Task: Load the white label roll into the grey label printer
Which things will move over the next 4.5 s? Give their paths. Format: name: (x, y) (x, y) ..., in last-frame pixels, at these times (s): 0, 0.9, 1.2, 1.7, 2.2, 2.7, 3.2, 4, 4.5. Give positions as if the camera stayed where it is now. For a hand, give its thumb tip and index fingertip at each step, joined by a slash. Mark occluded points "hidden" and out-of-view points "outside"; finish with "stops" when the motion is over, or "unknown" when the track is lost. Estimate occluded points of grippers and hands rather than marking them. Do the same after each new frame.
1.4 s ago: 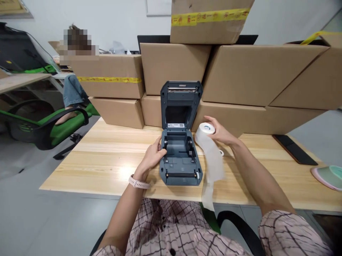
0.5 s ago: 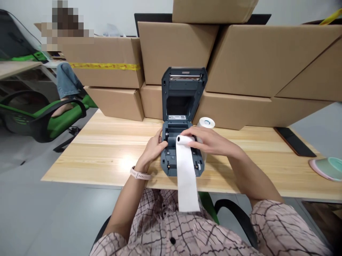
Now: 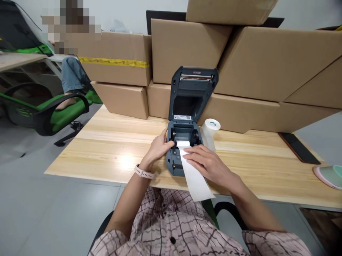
grey label printer with hinged lid: (187, 124) (187, 124) (187, 124) (190, 127) (187, 145) (189, 146) (189, 146) (192, 139) (187, 125)
left hand: (173, 143)/(172, 127) (177, 140)/(173, 127) (177, 140)/(172, 129) (160, 162)/(159, 152) (183, 154)/(165, 134) (175, 173)/(171, 171) (188, 188)/(178, 203) (175, 133)/(171, 120) (180, 140)/(170, 120)
right hand: (189, 160)/(183, 158) (180, 174)/(173, 165) (207, 152)/(201, 137) (232, 73)/(206, 77) (203, 168)/(192, 155) (198, 167)/(192, 152) (193, 167)/(188, 153) (216, 129)/(229, 93) (199, 96)/(200, 80)

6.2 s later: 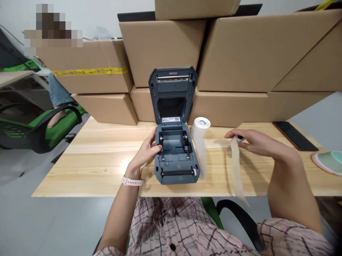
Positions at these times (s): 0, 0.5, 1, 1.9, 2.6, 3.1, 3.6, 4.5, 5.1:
large white label roll: (200, 128) (200, 128) (203, 125) (170, 142) (172, 145) (172, 145) (172, 145) hidden hidden
small white paper roll: (237, 141) (216, 145) stops
grey label printer with hinged lid: (175, 127) (175, 127) (175, 127) (175, 127) (175, 127) (175, 127) (175, 126) (175, 150) (174, 152)
left hand: (163, 146)/(160, 126) (163, 147)/(161, 126) (162, 148)/(162, 127) (162, 148)/(156, 125) (183, 181)/(178, 161) (177, 182)/(178, 162) (178, 183)/(179, 168) (163, 160)/(154, 141) (175, 200)/(173, 215)
right hand: (233, 145)/(224, 141) (221, 142)/(214, 130) (203, 126)/(194, 117) (173, 165)/(166, 154) (181, 186)/(170, 174) (178, 189)/(167, 173) (197, 69)/(185, 65) (187, 176)/(176, 162) (189, 176)/(179, 161)

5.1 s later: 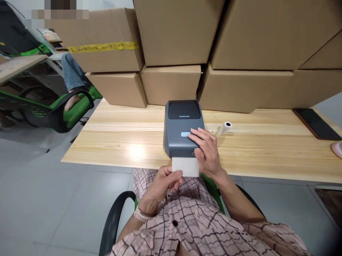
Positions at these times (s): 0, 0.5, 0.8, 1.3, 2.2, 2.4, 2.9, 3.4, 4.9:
large white label roll: hidden hidden hidden hidden (179, 120) (179, 122) (223, 95) (205, 108) (205, 108)
small white paper roll: (226, 127) (226, 127) (226, 127) (226, 127) (226, 127) (226, 127) (226, 127) (226, 127) (178, 129)
grey label printer with hinged lid: (183, 129) (183, 129) (183, 129) (185, 128) (183, 107) stops
left hand: (181, 169)/(179, 183) (181, 169)/(173, 182) (163, 154)/(161, 144) (165, 149)/(159, 128) (169, 128)/(166, 111) (168, 128)/(167, 112) (168, 129)/(168, 111) (168, 129)/(167, 111) (173, 126)/(167, 111)
right hand: (196, 149)/(187, 135) (180, 144)/(184, 139) (189, 150)/(193, 133) (205, 155)/(206, 127) (176, 122)/(167, 101) (178, 131)/(166, 110) (220, 105)/(217, 73) (214, 110)/(213, 95) (187, 153)/(179, 149)

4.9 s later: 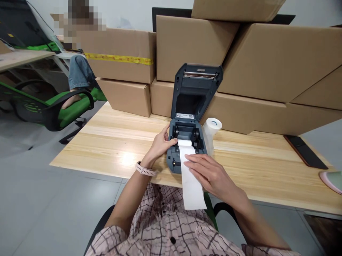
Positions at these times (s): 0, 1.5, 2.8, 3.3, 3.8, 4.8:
small white paper roll: (184, 144) (186, 144) (186, 144) (186, 144) (186, 144) (191, 146)
grey label printer with hinged lid: (190, 122) (190, 122) (190, 122) (190, 122) (191, 133) (191, 122)
left hand: (177, 139)/(172, 124) (187, 184)/(193, 167) (182, 182)/(181, 191) (183, 182)/(180, 198) (175, 133)/(171, 122) (175, 139)/(169, 120)
right hand: (191, 170)/(184, 164) (235, 61)/(222, 58) (206, 167)/(195, 150) (193, 162)/(190, 153) (214, 116)/(234, 79) (196, 150)/(182, 142)

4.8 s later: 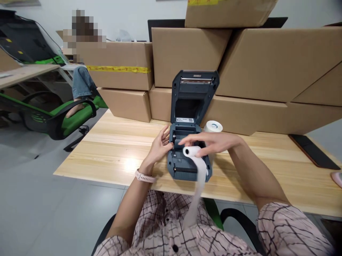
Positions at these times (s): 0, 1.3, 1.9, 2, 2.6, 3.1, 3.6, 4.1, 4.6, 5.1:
large white label roll: (213, 129) (226, 123) (185, 140) stops
small white paper roll: (191, 151) hidden hidden hidden (226, 145) stops
grey label printer with hinged lid: (190, 127) (190, 127) (190, 127) (190, 127) (190, 127) (189, 125) (189, 125) (190, 148) stops
left hand: (175, 144)/(169, 125) (175, 144)/(172, 125) (174, 145)/(171, 124) (175, 145)/(172, 124) (181, 152)/(182, 139) (197, 183)/(195, 166) (210, 191)/(201, 160) (165, 176)/(167, 167) (181, 161)/(167, 141) (188, 188)/(183, 201)
right hand: (196, 155)/(182, 147) (222, 119)/(213, 109) (181, 148)/(177, 136) (182, 149)/(175, 136) (193, 191)/(181, 166) (208, 80)/(209, 65) (203, 79)/(202, 69) (206, 171)/(197, 151) (196, 179)/(193, 161) (194, 181)/(196, 157)

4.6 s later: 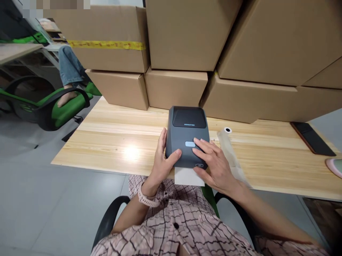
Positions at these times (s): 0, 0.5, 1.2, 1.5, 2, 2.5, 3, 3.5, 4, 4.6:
large white label roll: (185, 129) (185, 129) (185, 129) (185, 129) (185, 129) (185, 129) (196, 125) (215, 115) (213, 117) (213, 117)
small white paper roll: (226, 132) (226, 132) (226, 132) (226, 132) (226, 132) (226, 132) (226, 132) (226, 132) (225, 132) (183, 129)
grey label printer with hinged lid: (188, 137) (188, 137) (189, 138) (188, 138) (191, 120) (190, 113) stops
left hand: (179, 149)/(165, 129) (185, 175)/(180, 187) (170, 162)/(164, 142) (167, 160)/(163, 140) (173, 123)/(165, 101) (172, 134)/(170, 114) (171, 134)/(173, 117) stops
right hand: (193, 167)/(191, 149) (192, 169)/(194, 145) (203, 162)/(210, 138) (206, 167)/(210, 141) (216, 91)/(231, 53) (187, 111)/(183, 83) (200, 138)/(179, 105) (212, 121)/(209, 99) (228, 137)/(221, 128) (178, 132)/(170, 117)

